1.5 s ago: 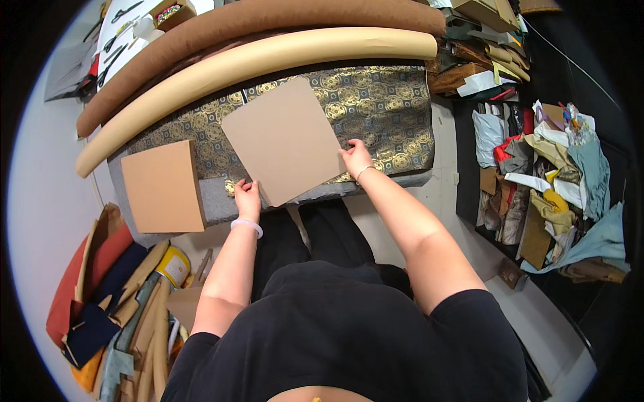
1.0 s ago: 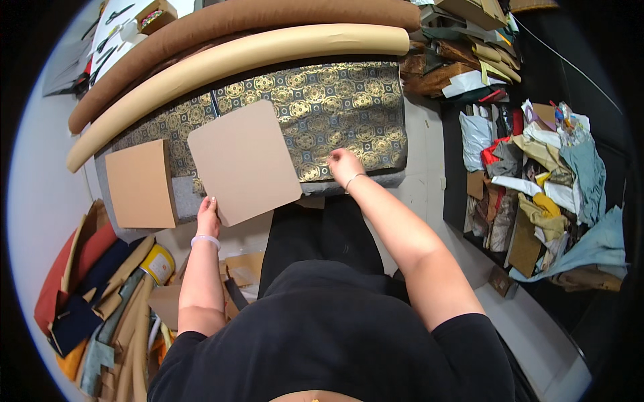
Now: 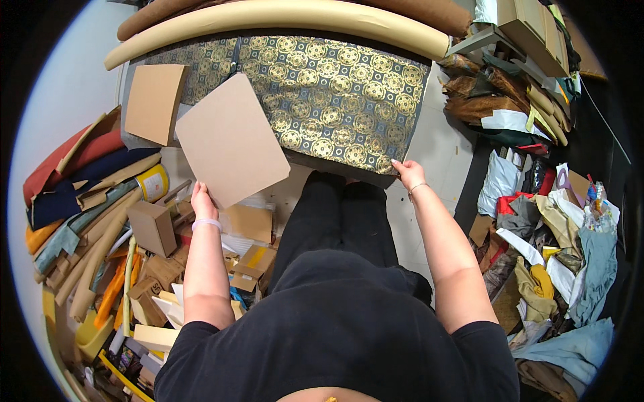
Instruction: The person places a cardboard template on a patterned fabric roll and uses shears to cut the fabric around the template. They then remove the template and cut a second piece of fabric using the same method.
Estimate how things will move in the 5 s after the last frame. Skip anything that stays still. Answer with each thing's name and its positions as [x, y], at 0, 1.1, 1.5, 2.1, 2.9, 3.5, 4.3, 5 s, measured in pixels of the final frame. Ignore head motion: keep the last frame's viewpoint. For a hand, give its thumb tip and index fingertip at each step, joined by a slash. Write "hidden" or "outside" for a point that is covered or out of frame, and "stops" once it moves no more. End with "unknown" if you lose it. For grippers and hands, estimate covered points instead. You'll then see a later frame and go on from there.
cardboard template with rounded corners: [232, 141] [278, 115] [278, 118] [259, 143] [468, 204] [457, 215] [450, 193] [449, 181]
blue and gold patterned fabric: [307, 95] [297, 58] [297, 58] [297, 58] [297, 58] [297, 91] [292, 93] [291, 96]
long cream-colored roll: [282, 13] [287, 18] [293, 14] [294, 20] [285, 18] stops
left hand: [202, 182]/[202, 176] [244, 131]/[231, 128] [243, 134]/[230, 132] [210, 155]/[211, 156] [310, 148]/[312, 134] [289, 157]/[290, 136] [284, 150]/[287, 134] [271, 108]/[273, 125]
right hand: [391, 162]/[397, 169] [377, 54]/[380, 25] [383, 30]/[383, 3] [407, 52]/[407, 36] [456, 211]/[442, 202] [424, 194]/[412, 182] [415, 165]/[406, 149] [414, 166]/[407, 150]

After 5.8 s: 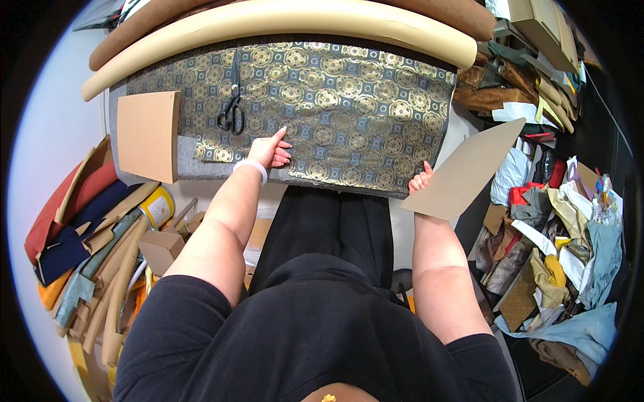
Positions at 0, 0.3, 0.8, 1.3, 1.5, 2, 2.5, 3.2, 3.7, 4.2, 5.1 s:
cardboard template with rounded corners: [464, 173] [461, 172] [401, 116] [388, 117] [388, 120] [388, 120] [390, 119] [392, 121] [380, 122] [376, 120] [399, 131]
left hand: [285, 128]/[288, 147] [285, 128]/[287, 147] [285, 128]/[288, 146] [287, 128]/[290, 146] [287, 128]/[291, 146] [288, 129]/[292, 148] [294, 129]/[298, 148] [297, 127]/[304, 147] [283, 129]/[286, 147] stops
right hand: [439, 175]/[426, 162] [439, 173]/[425, 160] [392, 161]/[389, 162] [387, 160]/[381, 157] [386, 163]/[380, 163] [387, 163]/[383, 164] [392, 157]/[384, 159] [400, 156]/[388, 162] [381, 156]/[373, 160] [376, 155]/[368, 158] [408, 172]/[406, 173]

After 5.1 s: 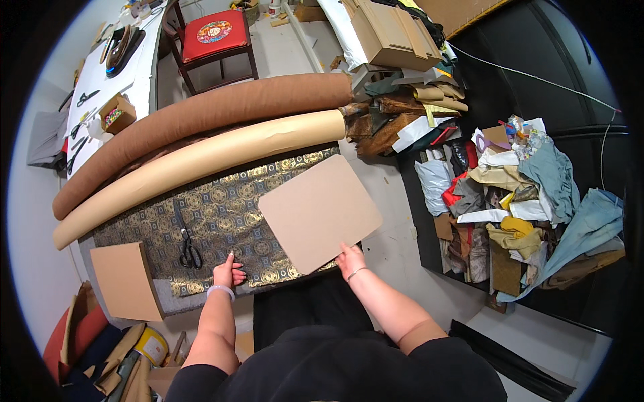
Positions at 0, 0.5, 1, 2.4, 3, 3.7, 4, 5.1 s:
cardboard template with rounded corners: [320, 213] [367, 199] [302, 241] [379, 250] [377, 245] [398, 259] [428, 235] [359, 266]
left hand: [231, 253]/[239, 266] [234, 251]/[242, 264] [235, 250]/[244, 263] [236, 253]/[228, 239] [234, 260]/[224, 214] stops
right hand: [342, 241]/[342, 242] [413, 173]/[409, 169] [295, 186]/[298, 185] [351, 215]/[340, 222] [351, 217]/[341, 222] [369, 206]/[354, 200] [382, 194]/[359, 195] [332, 218]/[322, 193]

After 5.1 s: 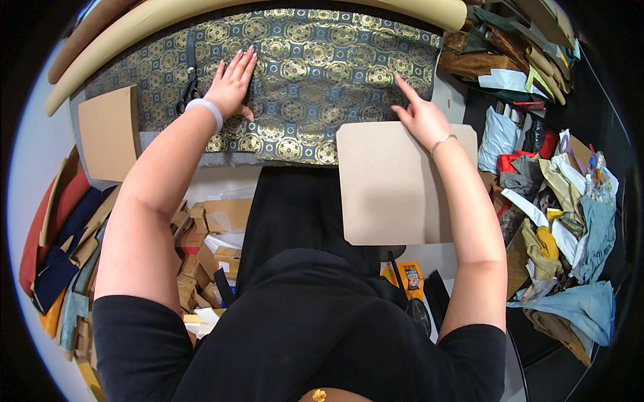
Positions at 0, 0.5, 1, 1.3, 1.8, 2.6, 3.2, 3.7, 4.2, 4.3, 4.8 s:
cardboard template with rounded corners: [402, 183] [420, 169] [426, 163] [431, 172] [421, 200] [420, 231] [419, 206] [323, 119] [327, 112] [328, 109] [330, 101]
left hand: [247, 117]/[254, 55] [248, 115]/[256, 55] [248, 115]/[257, 54] [249, 115]/[257, 54] [248, 115]/[257, 54] [246, 118]/[255, 53] [247, 118]/[253, 54] [242, 108]/[247, 59] [268, 118]/[263, 95] [272, 115]/[266, 92] [275, 107]/[272, 86]
right hand: [396, 111]/[398, 76] [376, 123]/[384, 61] [378, 128]/[385, 64] [378, 141]/[386, 75] [382, 166]/[377, 112] [403, 179]/[404, 144] [409, 143]/[416, 109] [326, 38]/[329, 23] [374, 135]/[394, 113] [376, 132]/[395, 112] [378, 119]/[398, 100]

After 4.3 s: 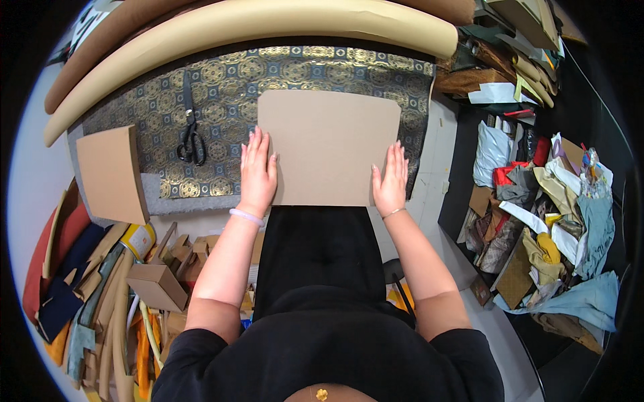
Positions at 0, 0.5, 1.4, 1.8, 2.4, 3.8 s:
cardboard template with rounded corners: [327, 148] [329, 139] [331, 134] stops
left hand: [273, 156]/[266, 134] [275, 148]/[271, 126] [276, 146]/[271, 123] [276, 142]/[272, 119] [269, 180]/[259, 162] [282, 180]/[261, 162]
right hand: [375, 166]/[393, 145] [376, 153]/[394, 132] [377, 150]/[395, 128] [377, 146]/[395, 125] [398, 172]/[409, 153] [373, 184]/[387, 160]

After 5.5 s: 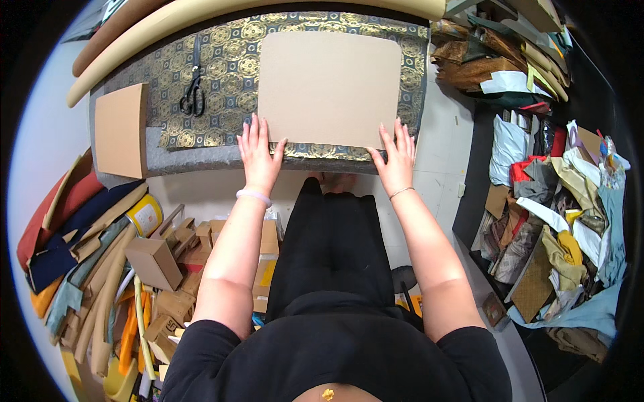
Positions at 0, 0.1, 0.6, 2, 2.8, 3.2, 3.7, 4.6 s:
left hand: [284, 141]/[264, 119] [283, 141]/[263, 118] [281, 140]/[261, 118] [272, 145]/[260, 128] [272, 147]/[259, 130] [270, 134]/[254, 118] [284, 122]/[271, 99] [321, 110]/[333, 84]

